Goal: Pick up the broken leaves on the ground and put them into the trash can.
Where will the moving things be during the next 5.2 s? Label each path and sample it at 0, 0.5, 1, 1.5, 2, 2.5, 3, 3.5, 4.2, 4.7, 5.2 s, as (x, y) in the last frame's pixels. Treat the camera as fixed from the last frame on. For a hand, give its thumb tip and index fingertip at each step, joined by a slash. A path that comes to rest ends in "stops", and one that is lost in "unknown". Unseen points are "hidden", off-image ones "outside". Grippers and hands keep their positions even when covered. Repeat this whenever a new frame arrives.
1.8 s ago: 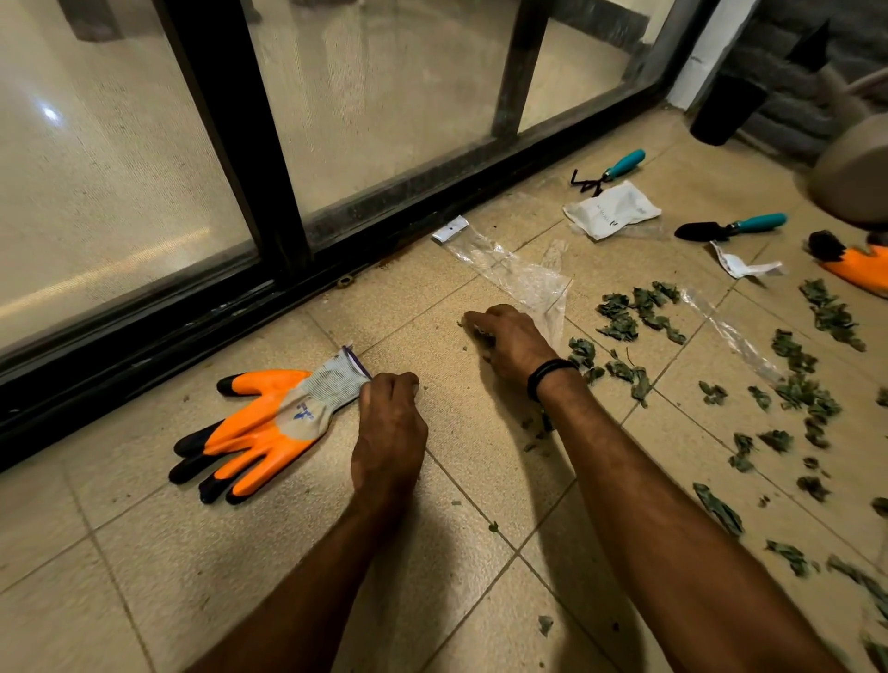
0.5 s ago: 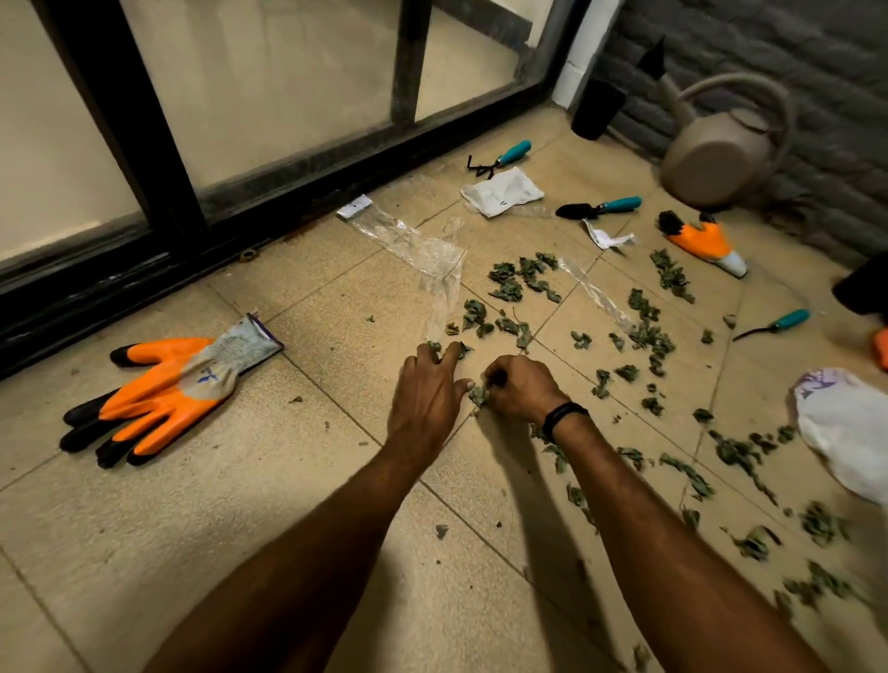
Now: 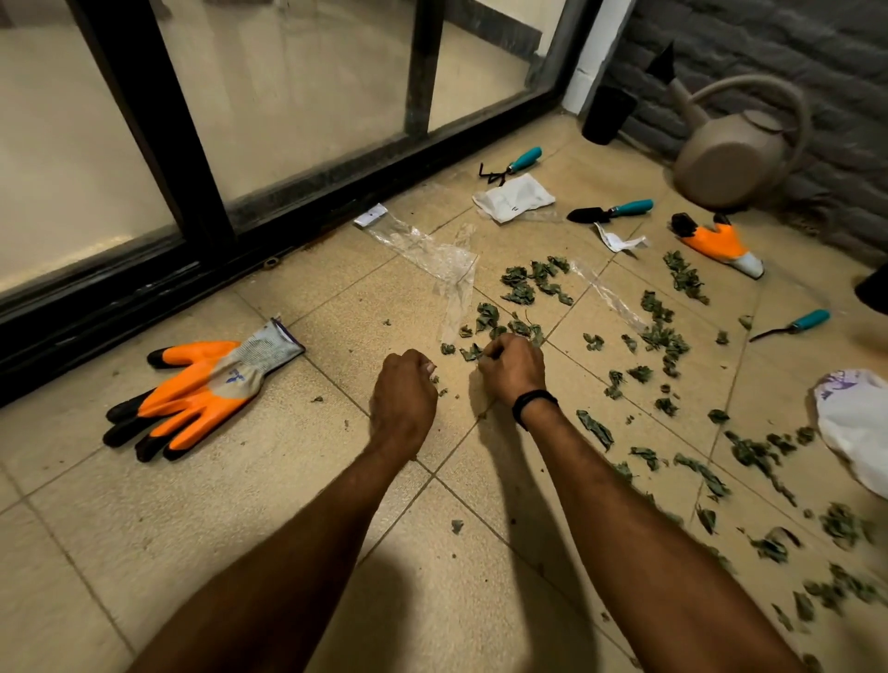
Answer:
small bunch of green leaf scraps: (488, 355) (454, 343) (476, 364) (386, 367) outside hidden hidden hidden hidden hidden hidden
left hand: (421, 366)/(424, 372) (407, 382)/(415, 378) (436, 387)/(434, 388) (335, 353)/(335, 368) unknown
right hand: (486, 358)/(484, 351) (452, 348)/(460, 347) (476, 369)/(479, 369) (379, 365)/(383, 367) outside unknown

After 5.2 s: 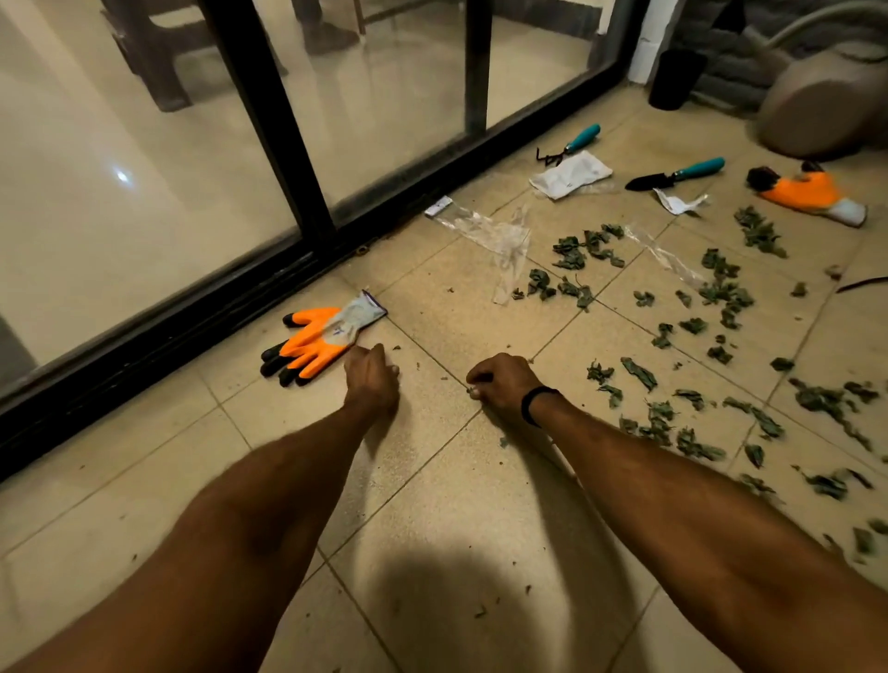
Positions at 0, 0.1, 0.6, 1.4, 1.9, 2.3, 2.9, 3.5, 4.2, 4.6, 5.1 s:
left hand: (391, 366)/(383, 362) (396, 369)/(393, 363) (455, 390)/(455, 384) (401, 371)/(394, 348) (407, 366)/(418, 368) (438, 380)/(446, 376) (407, 386)/(420, 360) (426, 374)/(421, 359) (436, 369)/(448, 365) (495, 321)/(501, 322) (543, 298)/(553, 266)
right hand: (473, 393)/(470, 383) (470, 397)/(467, 387) (505, 417)/(497, 421) (504, 404)/(497, 409) (505, 385)/(496, 386) (490, 396)/(486, 404) (499, 405)/(488, 386) (492, 390)/(488, 392) (532, 368)/(525, 376) (579, 355)/(584, 350) (595, 328)/(600, 312)

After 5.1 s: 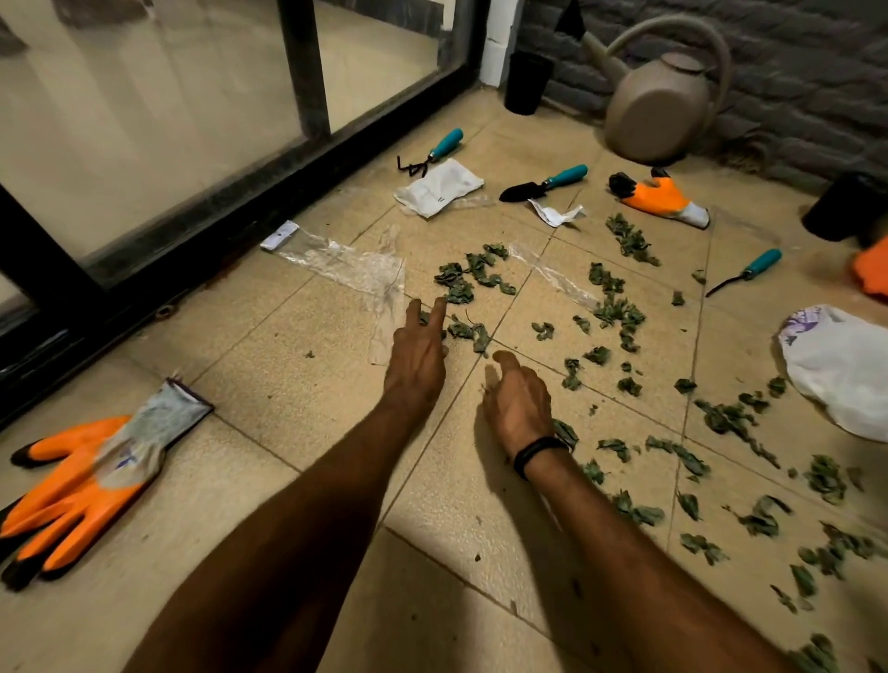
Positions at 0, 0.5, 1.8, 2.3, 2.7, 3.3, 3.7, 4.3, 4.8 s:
clump of crumpled green leaves: (423, 316) (422, 357) (430, 394) (416, 389) (426, 365) hidden hidden hidden hidden
bunch of torn green leaves: (469, 332) (462, 321) (463, 356) (453, 353) (476, 353) (549, 421) (546, 424) (548, 418) (461, 370)
left hand: (433, 348)/(439, 306) (425, 370)/(425, 365) (428, 406)/(409, 363) (431, 403)/(432, 385) (420, 373)/(426, 367) (480, 417)/(488, 402) (532, 472)/(538, 454) (512, 450)/(512, 454) (390, 366)/(376, 368)
right hand: (501, 381)/(502, 358) (450, 333)/(461, 323) (467, 372)/(466, 357) (450, 357)/(452, 356) (481, 359)/(485, 358) (559, 438)/(549, 411) (550, 424)/(547, 425) (556, 404)/(556, 405) (457, 355)/(470, 361)

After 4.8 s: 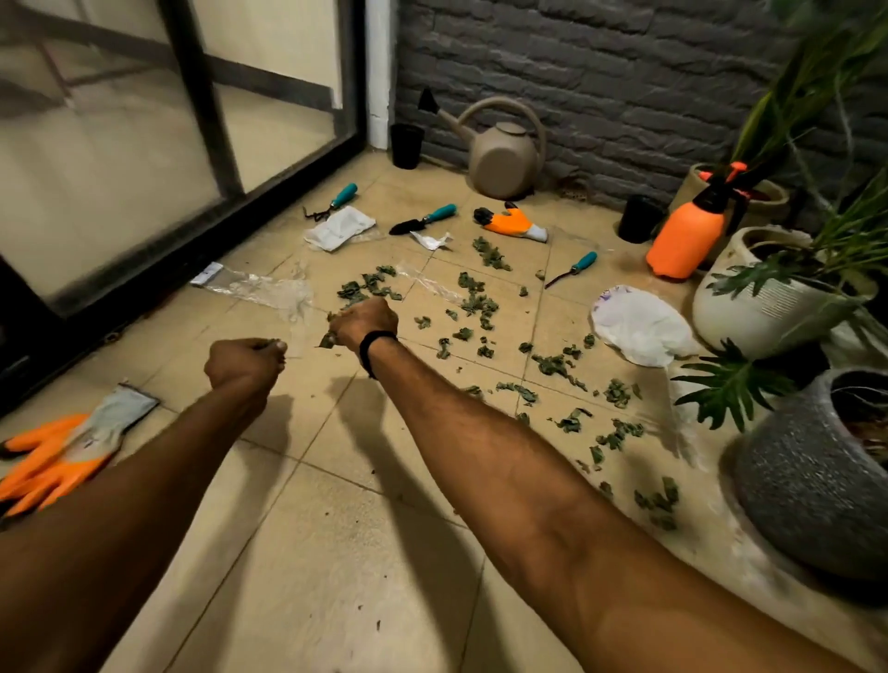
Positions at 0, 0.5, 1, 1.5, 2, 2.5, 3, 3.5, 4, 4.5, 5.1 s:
bunch of torn green leaves: (330, 336) outside hidden hidden hidden hidden hidden hidden hidden hidden hidden
left hand: (283, 342)/(275, 347) outside unknown
right hand: (328, 328)/(338, 331) outside unknown

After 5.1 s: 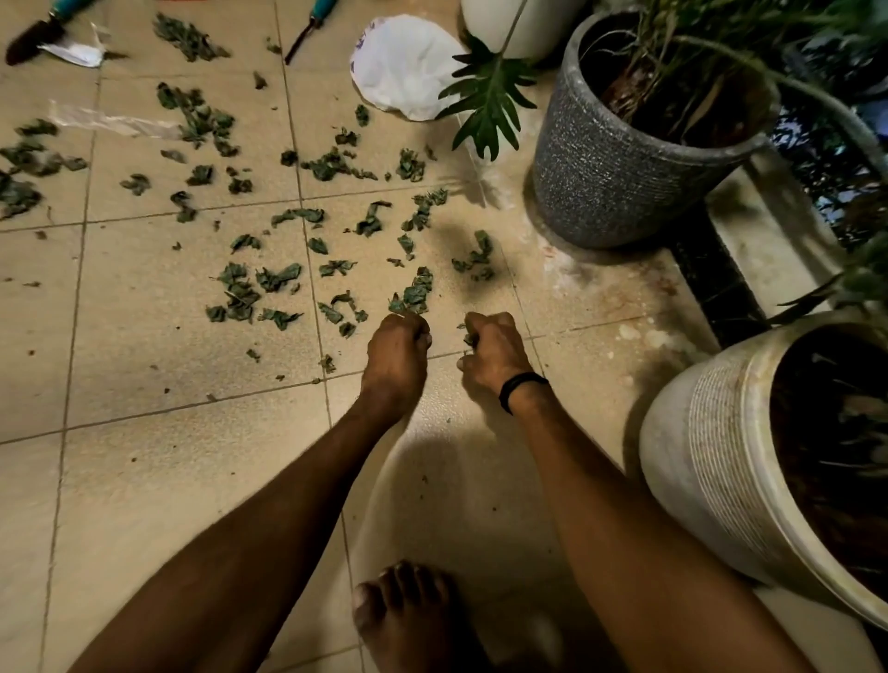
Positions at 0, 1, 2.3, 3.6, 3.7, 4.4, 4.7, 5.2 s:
handful of dark green leaf pieces: (412, 294) (412, 294) (412, 294) hidden hidden (376, 206) (382, 216) (362, 215)
handful of broken green leaves: (469, 337) (485, 327) (476, 263) hidden hidden (424, 203) (417, 207) (422, 201)
left hand: (417, 336)/(422, 343) (386, 284)/(407, 306) (387, 295)/(385, 262) (429, 268)/(416, 262) (433, 273)/(422, 269) (375, 220)/(363, 205) (370, 218)/(368, 222) (359, 213)/(352, 209)
right hand: (464, 360)/(466, 324) (494, 328)/(488, 325) (488, 267)/(491, 262) (476, 242)/(476, 249) (468, 235)/(462, 238) (434, 214)/(429, 197) (414, 220)/(418, 215) (421, 188)/(437, 190)

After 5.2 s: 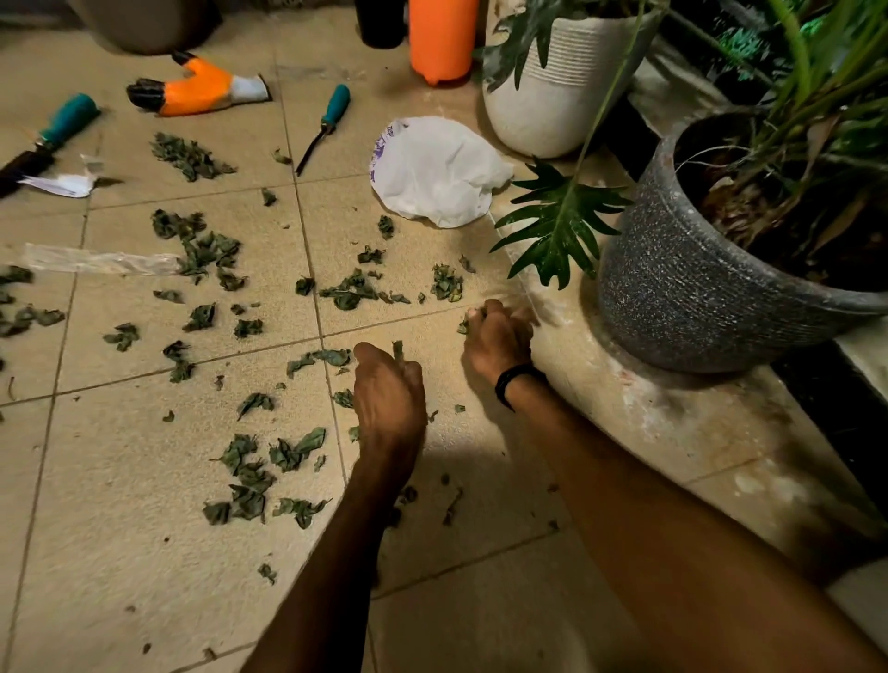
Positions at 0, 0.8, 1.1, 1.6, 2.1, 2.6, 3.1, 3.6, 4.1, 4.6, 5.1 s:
handful of dark green leaf pieces: (398, 354) (149, 463) outside hidden hidden hidden hidden hidden hidden hidden hidden
handful of broken green leaves: (466, 326) (373, 344) outside hidden hidden hidden hidden hidden hidden hidden hidden
left hand: (398, 360)/(388, 356) (244, 370)/(253, 375) outside unknown
right hand: (466, 314)/(482, 310) (355, 345)/(362, 355) outside unknown

